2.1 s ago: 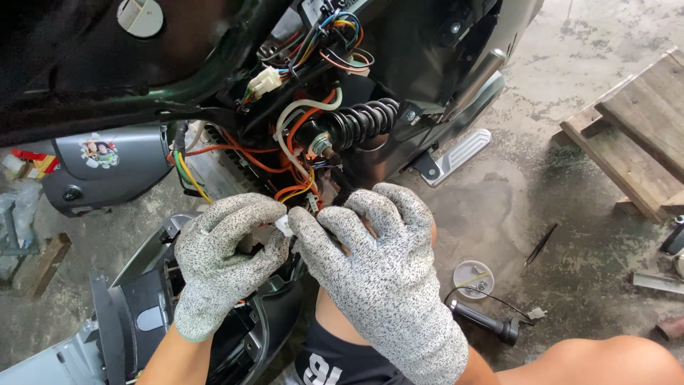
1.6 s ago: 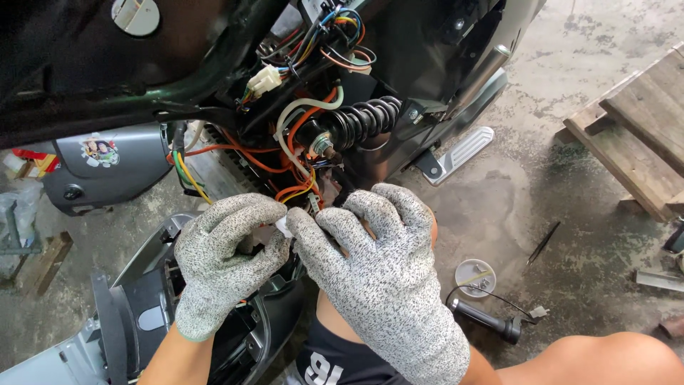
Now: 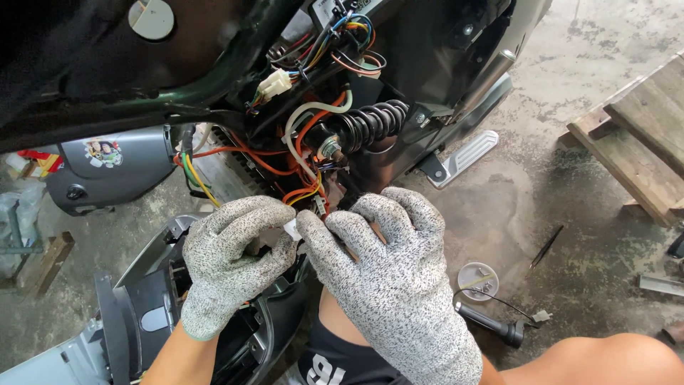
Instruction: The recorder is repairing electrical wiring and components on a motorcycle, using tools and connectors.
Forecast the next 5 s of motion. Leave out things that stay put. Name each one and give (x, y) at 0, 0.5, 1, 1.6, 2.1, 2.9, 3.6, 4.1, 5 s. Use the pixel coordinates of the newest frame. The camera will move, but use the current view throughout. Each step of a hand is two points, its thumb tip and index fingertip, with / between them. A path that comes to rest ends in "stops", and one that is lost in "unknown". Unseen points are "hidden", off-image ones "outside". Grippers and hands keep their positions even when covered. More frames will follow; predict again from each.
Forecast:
left hand: (293, 238)/(285, 210) (295, 237)/(286, 212) (295, 244)/(287, 213) (296, 241)/(286, 213) (296, 240)/(284, 213) (294, 242)/(286, 217) (291, 244)/(285, 219) (288, 246)/(279, 222) (290, 246)/(279, 224)
right hand: (332, 264)/(304, 212) (330, 263)/(305, 212) (328, 261)/(306, 211) (328, 259)/(305, 210) (341, 264)/(306, 211) (336, 250)/(303, 215) (316, 247)/(306, 217) stops

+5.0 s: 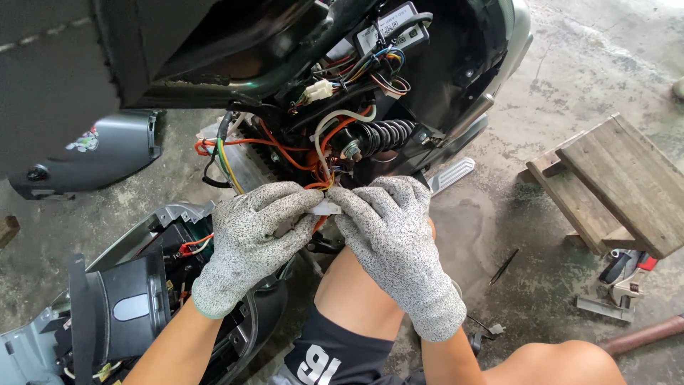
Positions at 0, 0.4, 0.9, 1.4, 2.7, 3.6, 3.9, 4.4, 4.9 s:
white socket connector on wiring harness: (324, 207) (325, 208) (326, 209) (326, 209) (322, 214) (313, 197) (311, 193) (313, 198) (321, 195)
white three-pin plug with short wires: hidden hidden hidden hidden (338, 215) (357, 202) (357, 202) (367, 204) (371, 213)
left hand: (319, 217)/(315, 193) (321, 218)/(316, 193) (319, 221)/(316, 194) (320, 222)/(316, 194) (312, 224)/(309, 198) (298, 206)/(314, 180) (293, 203)/(311, 178) (293, 209)/(311, 182) (303, 206)/(313, 182)
right hand: (340, 219)/(333, 186) (340, 219)/(334, 188) (341, 220)/(336, 187) (341, 222)/(336, 187) (338, 225)/(340, 197) (361, 212)/(374, 185) (359, 219)/(377, 186) (366, 219)/(384, 187) (365, 223)/(384, 194)

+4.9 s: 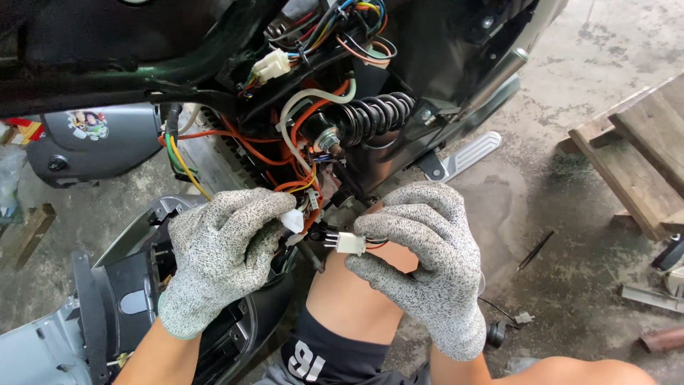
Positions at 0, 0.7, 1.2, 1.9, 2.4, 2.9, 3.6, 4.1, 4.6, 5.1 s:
white socket connector on wiring harness: (292, 220) (320, 187) (320, 187) (320, 187) hidden hidden hidden hidden hidden hidden
white three-pin plug with short wires: (349, 244) (419, 289) (463, 294) (589, 233) outside outside outside outside outside outside
left hand: (281, 226)/(286, 202) (403, 294)/(400, 257) (454, 300)/(452, 287) (589, 236)/(595, 221) outside unknown
right hand: (344, 254)/(364, 222) (413, 307)/(445, 283) (451, 325)/(490, 298) (558, 295)/(612, 286) outside outside outside outside stops

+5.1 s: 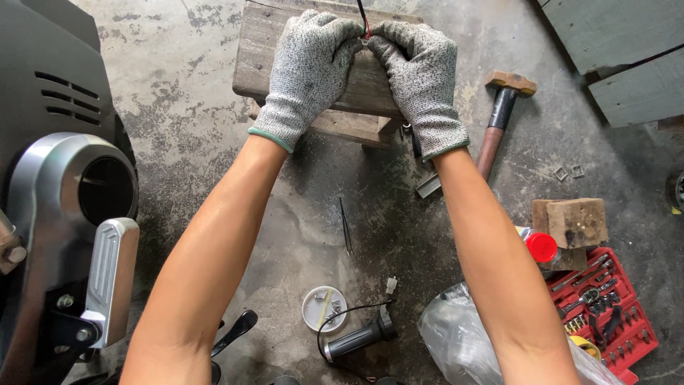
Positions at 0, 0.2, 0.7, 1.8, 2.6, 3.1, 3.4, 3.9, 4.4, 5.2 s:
white three-pin plug with short wires: (366, 40) (366, 41) (366, 40) (365, 45) (366, 43) (365, 41) (366, 42) (366, 39) (367, 43) (511, 353)
left hand: (361, 41)/(358, 32) (361, 42)/(357, 34) (360, 42)/(356, 34) (357, 43)/(354, 39) (357, 40)/(356, 38) (356, 38)/(355, 35) (357, 37)/(355, 36) (357, 38)/(353, 39) (356, 33)/(354, 31) (461, 377)/(461, 325)
right hand: (373, 40)/(378, 28) (372, 41)/(378, 29) (371, 44)/(376, 28) (370, 48)/(375, 35) (372, 46)/(375, 35) (375, 45)/(378, 33) (375, 46)/(379, 33) (375, 45)/(378, 34) (385, 34)/(389, 24) (478, 360)/(500, 323)

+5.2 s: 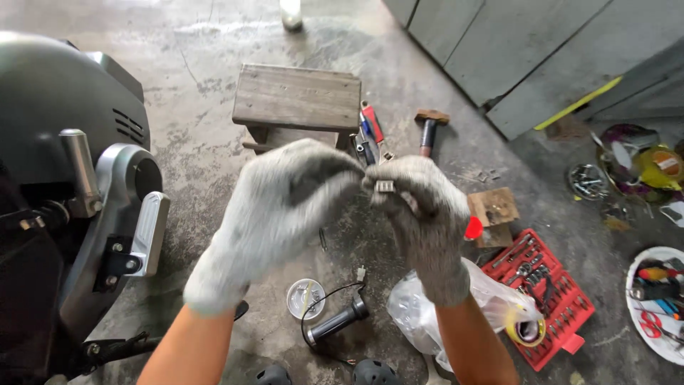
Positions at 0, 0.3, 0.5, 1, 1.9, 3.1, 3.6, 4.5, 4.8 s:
white three-pin plug with short wires: (385, 186) (391, 258) hidden hidden (354, 308) (437, 233) (443, 221) (415, 278) (415, 280)
black tweezers: (323, 240) (323, 240) (323, 240) (323, 240) (323, 240) (323, 240) (325, 223) (331, 314) (334, 316)
left hand: (354, 183)/(355, 167) (377, 300)/(366, 234) (379, 342)/(378, 287) (359, 368)/(364, 321) (337, 347)/(321, 301) (325, 208)/(309, 205) (329, 231)/(322, 236) (381, 306)/(371, 281) (379, 309)/(372, 283)
right hand: (370, 192)/(377, 171) (374, 246)/(388, 221) (356, 291)/(374, 246) (349, 305)/(354, 267) (338, 303)/(347, 278) (431, 241)/(422, 222) (445, 230)/(439, 213) (391, 271)/(415, 264) (389, 277)/(413, 266)

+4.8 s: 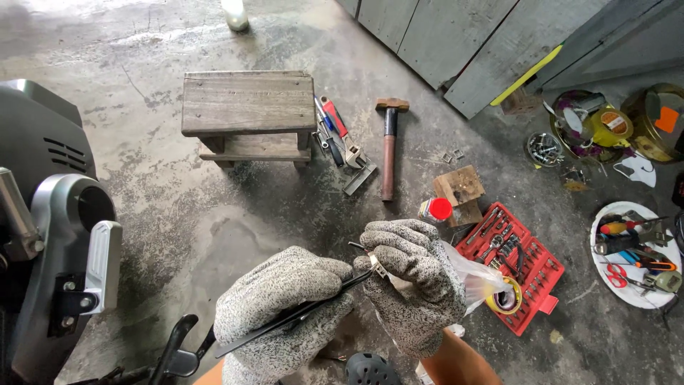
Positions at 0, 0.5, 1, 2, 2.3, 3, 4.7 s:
white three-pin plug with short wires: (377, 266) (371, 272) (368, 279) (363, 280) (363, 279) (361, 278) (357, 271)
black tweezers: (296, 313) (288, 329) (285, 343) (284, 334) (285, 334) (285, 333) hidden
left hand: (344, 300)/(333, 275) (344, 313)/(332, 287) (337, 322)/(328, 297) (333, 313)/(326, 295) (339, 314)/(325, 290) (338, 317)/(325, 287) unknown
right hand: (353, 267)/(374, 253) (369, 306)/(357, 245) (348, 294)/(358, 257) (350, 279)/(360, 253) (350, 280)/(360, 252) (355, 271)/(360, 251) (346, 273)/(357, 247)

